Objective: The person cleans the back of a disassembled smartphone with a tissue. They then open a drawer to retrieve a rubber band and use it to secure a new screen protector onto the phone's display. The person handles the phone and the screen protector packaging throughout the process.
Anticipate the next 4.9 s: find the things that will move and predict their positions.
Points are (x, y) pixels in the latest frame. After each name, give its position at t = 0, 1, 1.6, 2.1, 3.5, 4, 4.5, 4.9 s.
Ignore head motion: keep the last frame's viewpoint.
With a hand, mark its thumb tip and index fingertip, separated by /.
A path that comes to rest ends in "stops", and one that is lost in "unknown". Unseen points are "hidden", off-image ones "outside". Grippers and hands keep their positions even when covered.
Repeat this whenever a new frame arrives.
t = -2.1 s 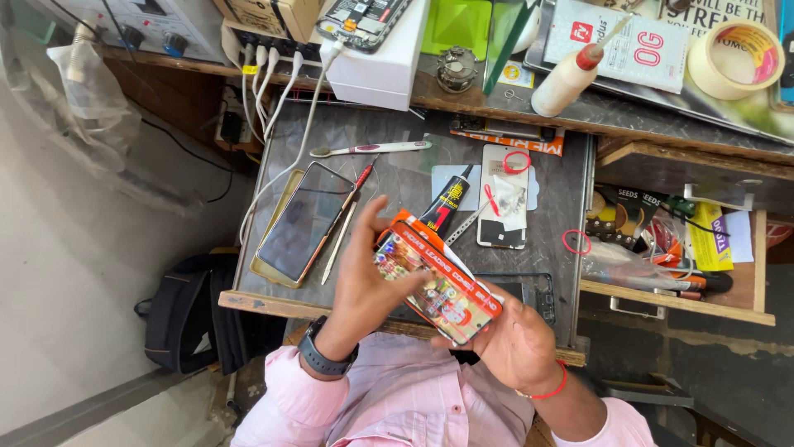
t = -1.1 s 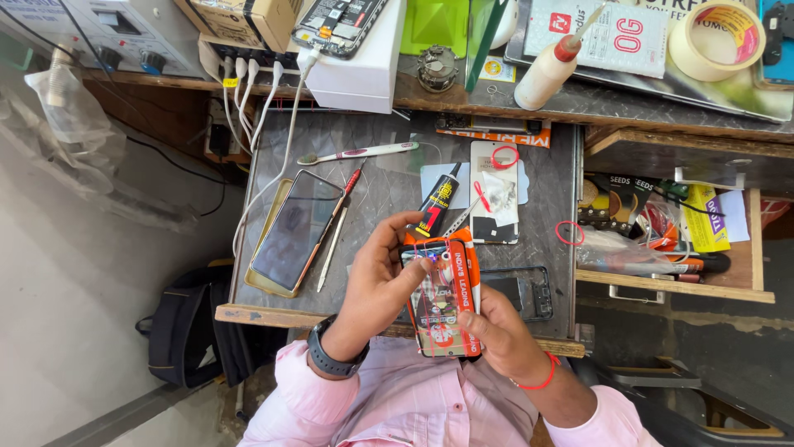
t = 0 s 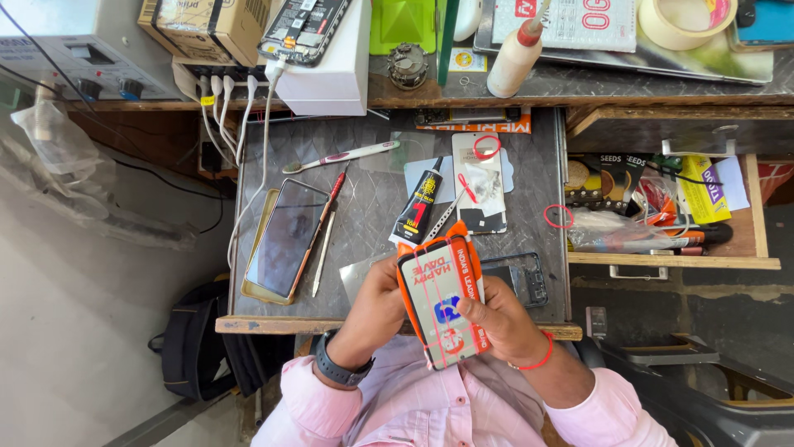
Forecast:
smartphone banded to orange packet: (443, 300) (457, 301) (428, 256) (450, 285) (458, 314) (474, 332) (508, 343) (587, 319)
red rubber band: (558, 216) (558, 216) (558, 216) (558, 216) (558, 216) (558, 216) (558, 216) (550, 239)
red rubber band: hidden (323, 288) (486, 337) (429, 271) hidden hidden hidden hidden
left hand: (428, 282)/(438, 274) (310, 334)/(311, 222) (450, 406)/(493, 341) (449, 337)/(441, 239) (455, 297)/(461, 296) (482, 306)/(469, 303) (517, 287)/(523, 285) (548, 228)/(552, 223)
right hand: (464, 300)/(444, 295) (471, 323)/(447, 289) (456, 288)/(436, 269) (479, 318)/(486, 293) (476, 334)/(480, 315) (495, 356)/(504, 345) (532, 370)/(512, 347) (601, 333)/(572, 285)

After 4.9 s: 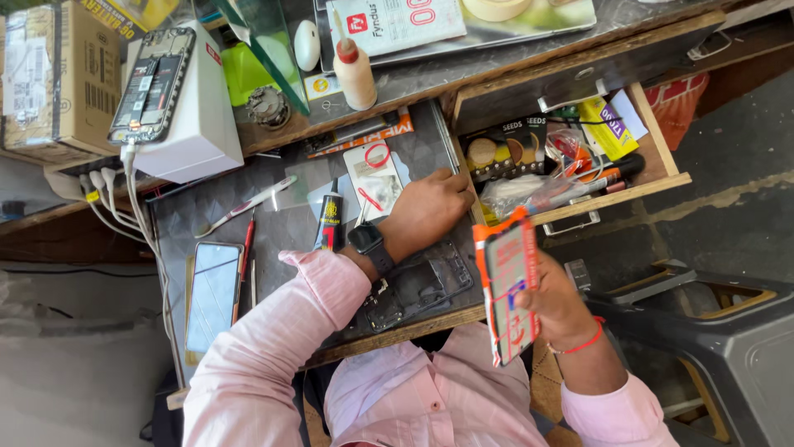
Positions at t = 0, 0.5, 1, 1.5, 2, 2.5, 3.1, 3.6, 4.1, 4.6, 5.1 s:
smartphone banded to orange packet: (509, 287) (473, 289) (428, 310) (418, 290) (410, 302) (419, 299) (425, 292) (438, 307) (411, 303) (374, 278) (385, 288)
red rubber band: (449, 224) (433, 262) hidden hidden hidden hidden (385, 280) (376, 285) hidden hidden hidden
left hand: (460, 208)/(462, 202) (431, 272)/(428, 262) (380, 292)/(371, 284) (380, 306)/(379, 280) (396, 299)/(385, 290) (397, 300)/(383, 279) (417, 345)/(407, 333) (384, 302)/(368, 287) (392, 327)/(380, 325) (408, 338)/(346, 258) (391, 349)/(385, 265)
right hand: (518, 298)/(493, 257) (479, 300)/(451, 259) (427, 314)/(407, 278) (432, 262)/(408, 262) (419, 268)/(397, 276) (422, 263)/(399, 283) (425, 255)/(407, 272) (431, 275)/(410, 295) (420, 279)/(400, 279) (410, 289)/(389, 265) (400, 295)/(401, 288)

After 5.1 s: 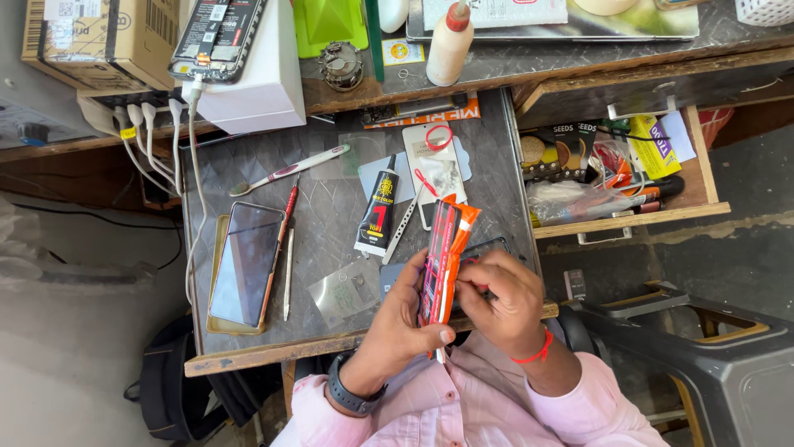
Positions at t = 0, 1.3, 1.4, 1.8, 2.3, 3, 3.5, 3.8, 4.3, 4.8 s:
smartphone banded to orange packet: (444, 273) (448, 286) (451, 288) (459, 279) (454, 278) (439, 260) (460, 277) (461, 275) (454, 279) (426, 296)
red rubber band: hidden hidden hidden hidden hidden hidden (443, 283) (432, 278) (412, 286) (392, 283)
left hand: (456, 336)/(439, 249) (424, 331)/(461, 284) (423, 333)/(463, 290) (463, 342)/(453, 257) (461, 336)/(449, 255) (461, 316)/(416, 240) (430, 287)/(435, 258) (417, 282)/(417, 265) (389, 291)/(374, 278) (419, 336)/(412, 254)
right hand: (459, 282)/(463, 276) (464, 270)/(470, 259) (466, 272)/(472, 263) (474, 273)/(478, 268) (468, 272)/(470, 267) (468, 271)/(461, 259) (475, 275)/(454, 261) (476, 272)/(455, 261) (469, 277)/(443, 263) (447, 322)/(429, 276)

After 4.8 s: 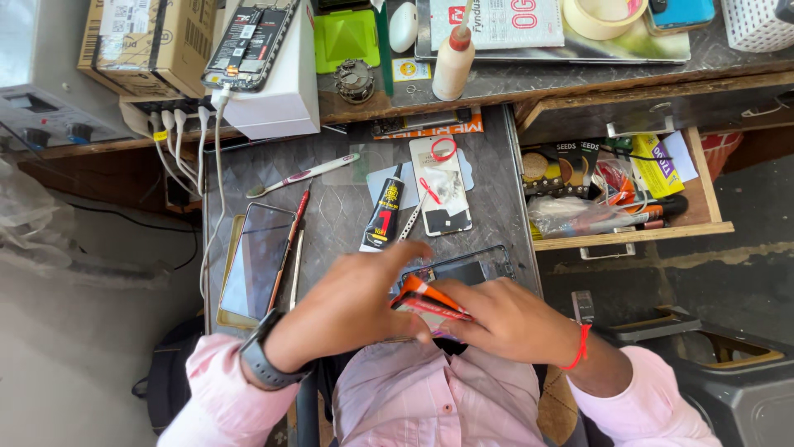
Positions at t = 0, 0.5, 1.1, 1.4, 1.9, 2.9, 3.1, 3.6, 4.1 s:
smartphone banded to orange packet: (432, 302) (476, 285) (426, 281) (425, 285) (427, 277) (430, 267) (441, 267) (431, 243) (456, 230)
red rubber band: (399, 286) (376, 279) hidden hidden hidden hidden hidden hidden hidden
left hand: (423, 337)/(418, 258) (303, 268)/(332, 268) (407, 340)/(409, 279) (397, 309)/(417, 272) (416, 286)/(406, 241) (396, 250)/(399, 219) (406, 231)/(414, 212) (412, 233)/(407, 226) (401, 242)/(387, 237)
right hand: (451, 327)/(436, 283) (483, 293)/(480, 253) (454, 291)/(423, 260) (450, 297)/(409, 260) (433, 288)/(434, 248) (434, 263)/(434, 218) (438, 261)/(425, 217) (434, 249)/(438, 199) (465, 220)/(458, 184)

